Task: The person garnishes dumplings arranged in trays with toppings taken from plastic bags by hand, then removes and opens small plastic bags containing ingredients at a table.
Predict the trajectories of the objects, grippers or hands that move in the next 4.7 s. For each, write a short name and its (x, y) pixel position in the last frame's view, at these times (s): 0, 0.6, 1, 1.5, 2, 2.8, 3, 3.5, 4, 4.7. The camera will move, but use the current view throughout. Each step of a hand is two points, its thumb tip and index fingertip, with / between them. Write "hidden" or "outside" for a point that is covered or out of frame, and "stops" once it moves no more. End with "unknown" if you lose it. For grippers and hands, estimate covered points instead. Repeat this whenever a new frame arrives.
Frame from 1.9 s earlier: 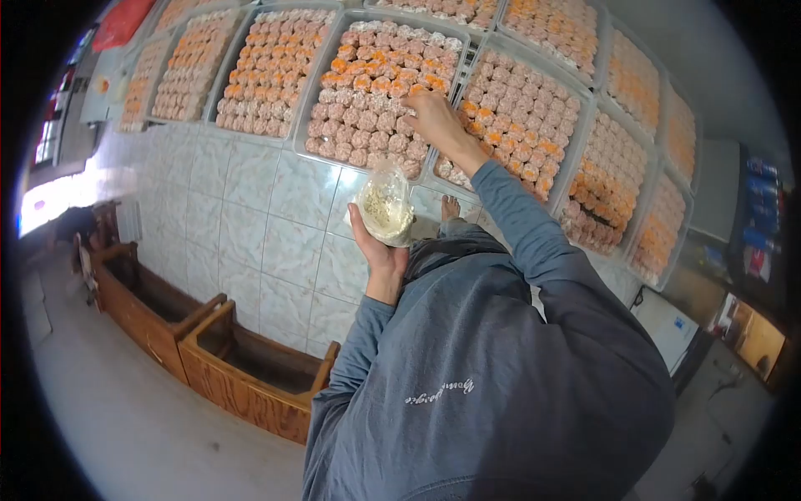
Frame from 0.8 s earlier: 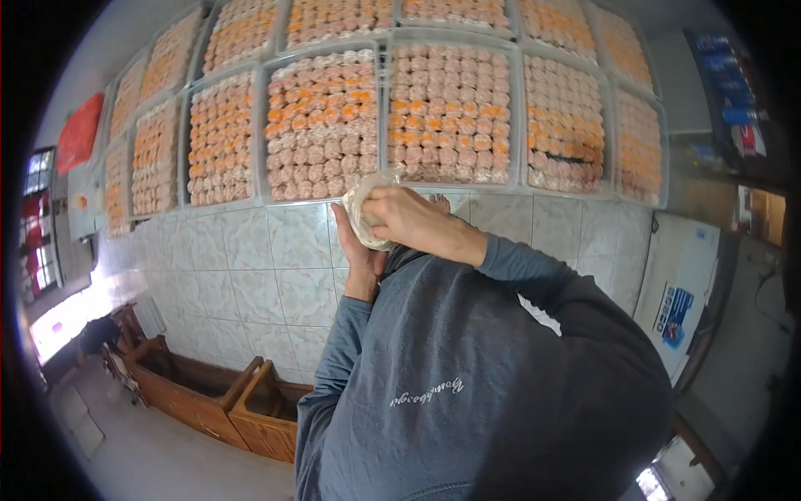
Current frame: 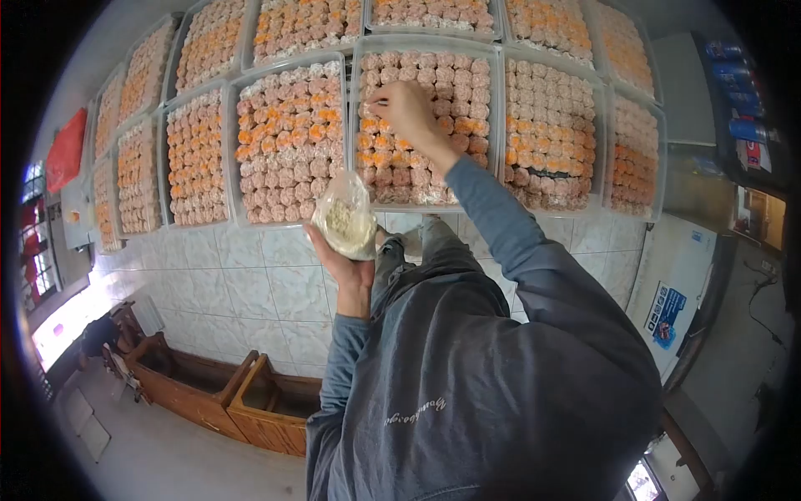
clear bag of pale grated topping: (345, 220) (311, 221) (343, 182) (382, 66) (364, 2) (383, 35) (433, 65) (526, 73) (517, 40) (545, 86)
left hand: (304, 226)/(331, 196) (268, 228)/(296, 197) (298, 173)/(333, 153) (352, 49)/(388, 45) outside (336, 27)/(364, 21) (387, 45)/(419, 38) (502, 44)/(525, 46) (494, 28)/(499, 25) (519, 75)/(528, 66)
right hand: (373, 103)/(371, 101) (478, 114)/(473, 107) (479, 103)/(473, 97) (393, 73)/(395, 71) outside outside (457, 42)/(451, 37) (542, 79)/(541, 72) outside (593, 15)/(590, 13)

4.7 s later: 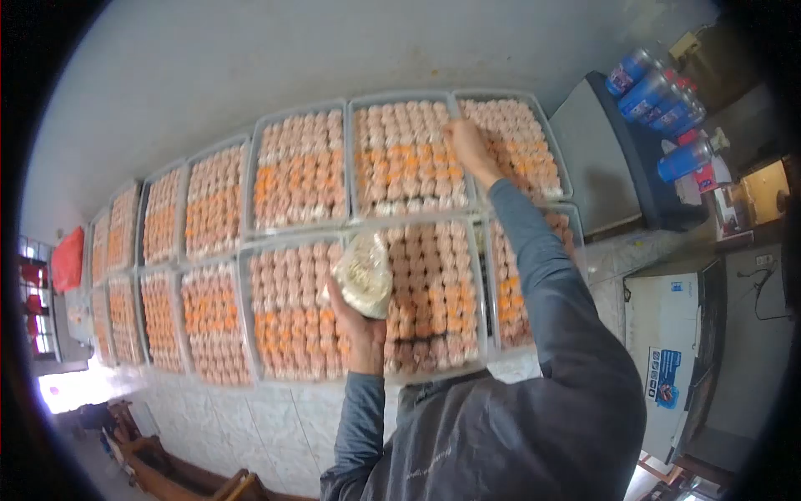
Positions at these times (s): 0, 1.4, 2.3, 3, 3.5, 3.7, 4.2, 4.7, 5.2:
clear bag of pale grated topping: (364, 276) (360, 386) (475, 384) (485, 354) (478, 370) (484, 357) (503, 269) (477, 201) (423, 258)
left hand: (326, 280)/(349, 257) (328, 395)/(345, 367) (454, 370)/(479, 357) (463, 363)/(468, 338) (450, 371)/(468, 348) (452, 353)/(476, 332) (483, 250)/(505, 243) (449, 192)/(459, 185) (393, 253)/(401, 242)
right hand: (446, 139)/(444, 137) (424, 282)/(423, 284) (483, 391)/(483, 385) (522, 271)/(517, 270) (573, 265)/(569, 261) (555, 304)/(555, 295) (514, 279)/(510, 270) (486, 134)/(486, 130) (528, 134)/(525, 135)

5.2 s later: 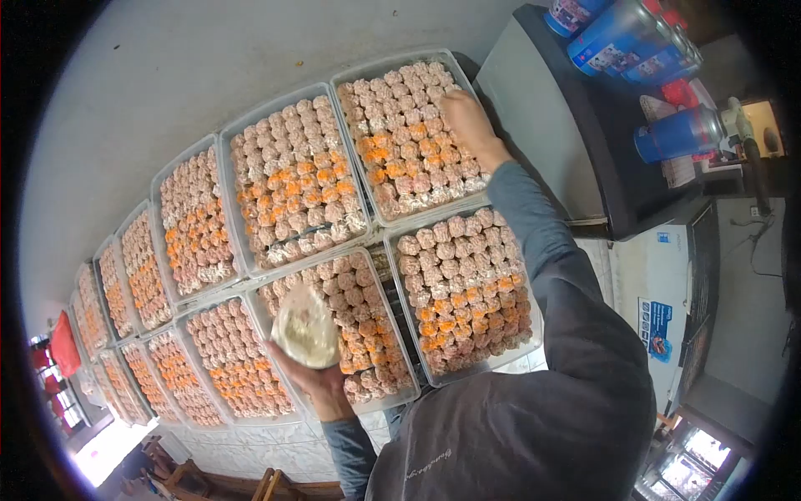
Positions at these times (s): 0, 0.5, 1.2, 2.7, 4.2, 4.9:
clear bag of pale grated topping: (305, 329) (280, 406) (255, 455) (94, 396) stops
left hand: (266, 342)/(284, 311) (251, 437)/(255, 408) (235, 487)/(233, 472) (97, 417)/(96, 410) (68, 356)/(68, 351) (64, 388)/(61, 382)
right hand: (440, 108)/(437, 109) (436, 104)/(433, 102) (196, 364)/(213, 355) (89, 416)/(85, 410) (73, 361)/(71, 356) (62, 389)/(59, 387)

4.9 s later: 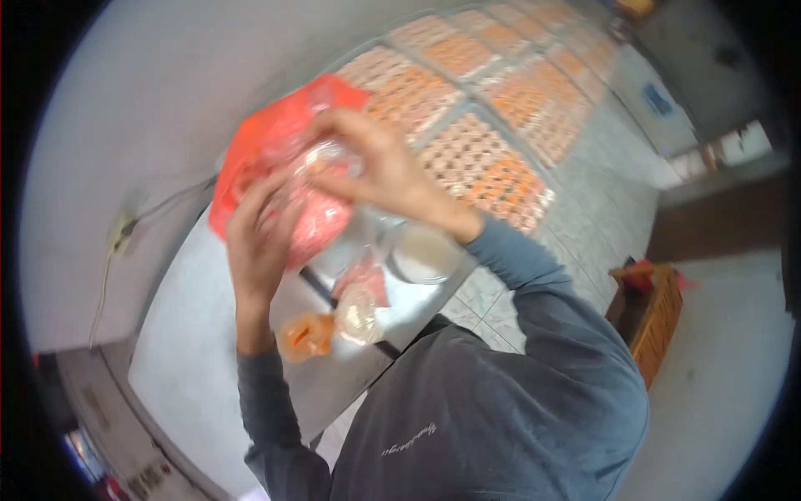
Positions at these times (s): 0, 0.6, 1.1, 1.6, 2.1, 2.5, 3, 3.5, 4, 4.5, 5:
small clear bag of pink diced topping: (313, 210) (368, 384) (419, 400) (394, 402) (365, 400) (355, 412) (341, 419) (339, 408) (335, 394) (320, 395) (323, 401)
left hand: (307, 208)/(294, 168) (365, 375)/(350, 339) (405, 373)/(397, 356) (397, 387)/(390, 372) (359, 376)/(355, 370) (342, 389)/(340, 384) (316, 394)/(317, 391) (317, 394)/(320, 392) (318, 385)/(317, 383) (317, 400)/(313, 402) (310, 399)/(306, 389)
right hand: (320, 174)/(314, 139) (385, 362)/(377, 347) (420, 391)/(423, 391) (405, 393)/(411, 384) (374, 393)/(371, 384) (351, 401)/(354, 397) (326, 402)/(317, 396) (326, 401)/(317, 397) (333, 391)/(328, 388) (326, 395)/(325, 384) (325, 394)/(320, 388)

